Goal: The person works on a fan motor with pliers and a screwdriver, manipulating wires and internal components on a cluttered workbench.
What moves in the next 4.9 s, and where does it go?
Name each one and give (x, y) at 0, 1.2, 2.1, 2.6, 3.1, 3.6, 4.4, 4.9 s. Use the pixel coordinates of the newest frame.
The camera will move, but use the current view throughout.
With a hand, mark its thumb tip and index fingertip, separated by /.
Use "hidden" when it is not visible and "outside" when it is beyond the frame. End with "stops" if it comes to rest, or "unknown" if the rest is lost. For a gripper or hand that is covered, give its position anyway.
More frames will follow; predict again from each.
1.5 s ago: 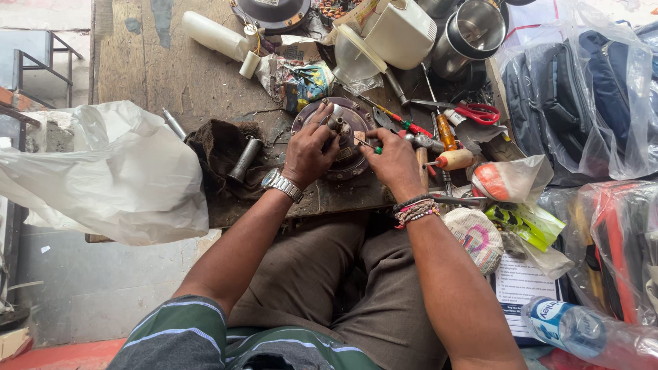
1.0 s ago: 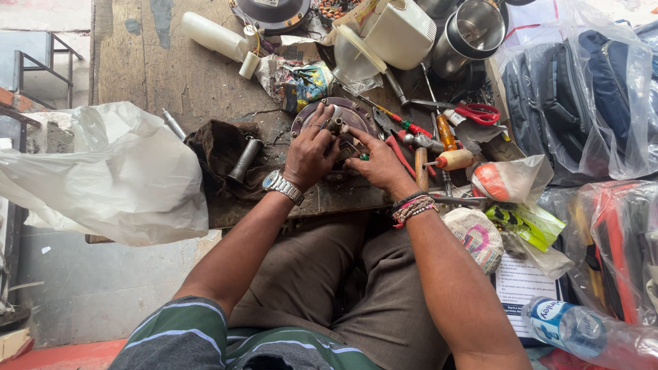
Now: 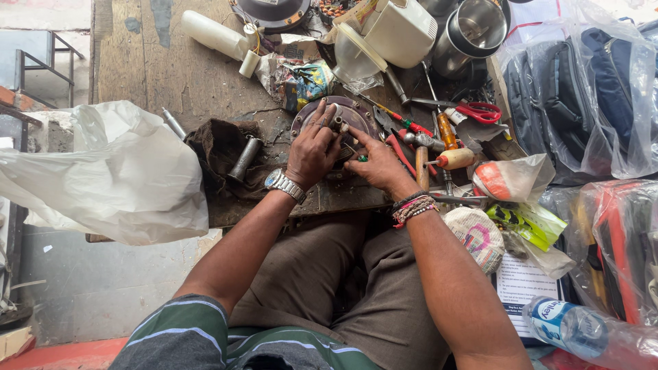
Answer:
right hand: (347, 167)/(347, 126) (353, 152)/(353, 144) (356, 158)/(357, 156) (360, 151)/(357, 154) (357, 151)/(354, 154) (359, 148)/(354, 154) (357, 158)/(369, 151) (350, 159)/(355, 157)

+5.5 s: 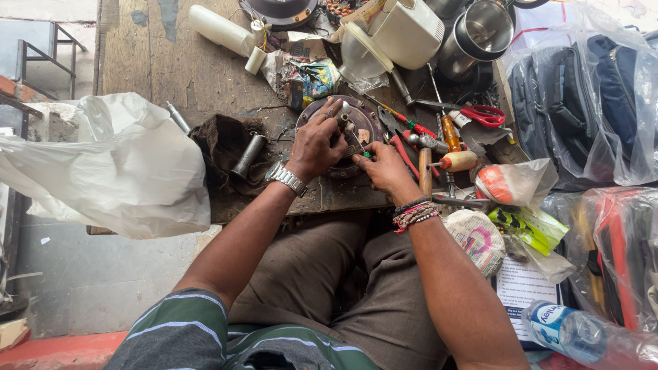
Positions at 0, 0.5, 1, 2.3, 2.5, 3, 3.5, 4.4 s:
right hand: (353, 158)/(357, 158) (352, 158)/(357, 159) (359, 155)/(365, 151) (367, 150)/(367, 154) (368, 150)/(368, 153) (367, 150)/(368, 153) (367, 151)/(368, 154) (372, 143)/(367, 157)

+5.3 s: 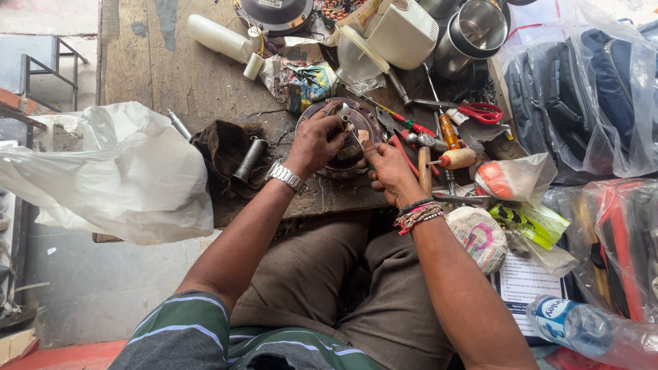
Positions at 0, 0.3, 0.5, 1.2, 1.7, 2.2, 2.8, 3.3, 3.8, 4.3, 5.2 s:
small green-handled screwdriver: (365, 151) (366, 151) (365, 149) (361, 148) (364, 150) (364, 148) (363, 147) (366, 148) (392, 140) (362, 155) (384, 140)
left hand: (344, 136)/(338, 130) (344, 134)/(340, 127) (344, 135)/(341, 128) (344, 134)/(338, 130) (343, 134)/(340, 130) (342, 135)/(337, 129) (341, 134)/(335, 130) (335, 137)/(333, 129) (332, 125)/(332, 109) (336, 155)/(341, 146) (336, 142)/(327, 143)
right hand: (368, 144)/(364, 157) (367, 146)/(362, 154) (362, 148)/(365, 151) (362, 148)/(363, 153) (361, 150)/(365, 151) (361, 147)/(363, 148) (362, 146)/(362, 146) (364, 147)/(362, 148) (370, 140)/(373, 136) (343, 155)/(344, 150) (370, 138)/(378, 129)

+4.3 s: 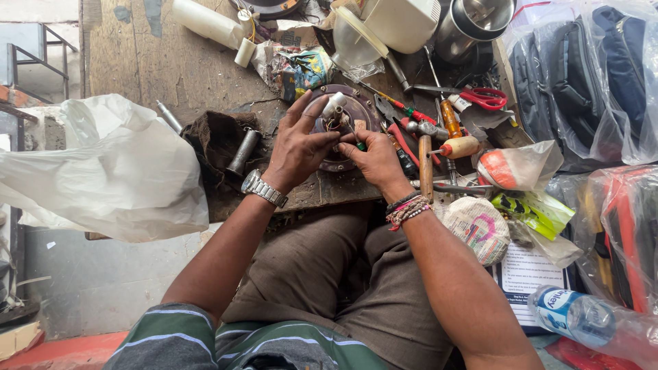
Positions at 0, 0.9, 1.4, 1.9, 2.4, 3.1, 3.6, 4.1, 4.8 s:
small green-handled screwdriver: (360, 146) (383, 130) (380, 134) (376, 134) (363, 139) stops
left hand: (332, 147)/(338, 138) (332, 133)/(323, 134) (332, 132)/(325, 132) (335, 132)/(329, 128) (337, 131)/(331, 126) (337, 125)/(336, 116) (336, 125)/(334, 118) (338, 126)/(336, 114) (339, 125)/(333, 123)
right hand: (340, 147)/(341, 141) (369, 129)/(377, 119) (365, 132)/(374, 121) (362, 134)/(371, 124) (348, 146)/(352, 117) (359, 148)/(363, 137) (356, 150)/(354, 145) (358, 144)/(353, 141) (357, 144)/(366, 142)

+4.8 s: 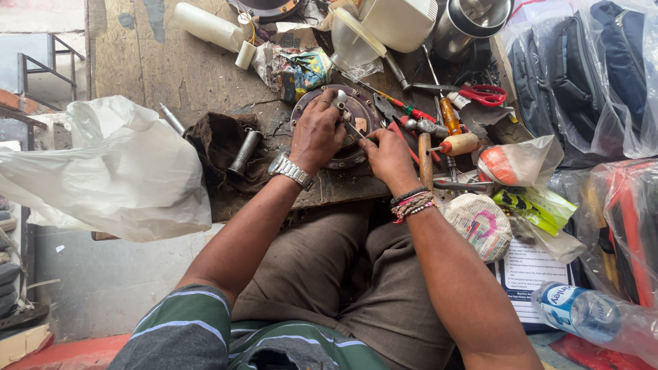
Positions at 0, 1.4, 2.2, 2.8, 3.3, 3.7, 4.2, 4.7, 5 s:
right hand: (359, 142)/(368, 140) (368, 129)/(365, 145) (369, 128)/(367, 146) (361, 134)/(362, 141) (364, 131)/(361, 143) (364, 131)/(360, 138) (365, 135)/(363, 137) (357, 143)/(361, 134) (352, 145)/(356, 127)

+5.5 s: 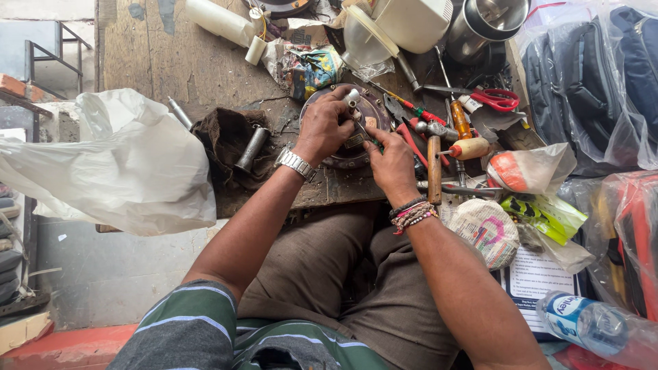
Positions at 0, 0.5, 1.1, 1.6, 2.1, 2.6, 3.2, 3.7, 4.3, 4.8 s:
small green-handled screwdriver: (373, 143) (369, 140) (372, 140) (379, 141) (358, 150) (365, 147) (371, 142) (378, 137) (369, 141) (378, 136)
left hand: (349, 122)/(346, 119) (349, 121)/(347, 118) (349, 121)/(347, 121) (330, 125)/(328, 121) (332, 145)/(332, 139) (338, 147)/(344, 140) (345, 142)/(343, 136) (342, 133)/(333, 133) (344, 131)/(339, 130) (348, 128)/(343, 129)
right hand: (366, 143)/(369, 127) (365, 143)/(367, 129) (373, 133)/(363, 128) (375, 143)/(378, 142) (339, 154)/(344, 145) (351, 146)/(355, 141) (359, 142)/(358, 133) (364, 137)/(369, 127) (355, 148)/(357, 121) (364, 138)/(368, 127)

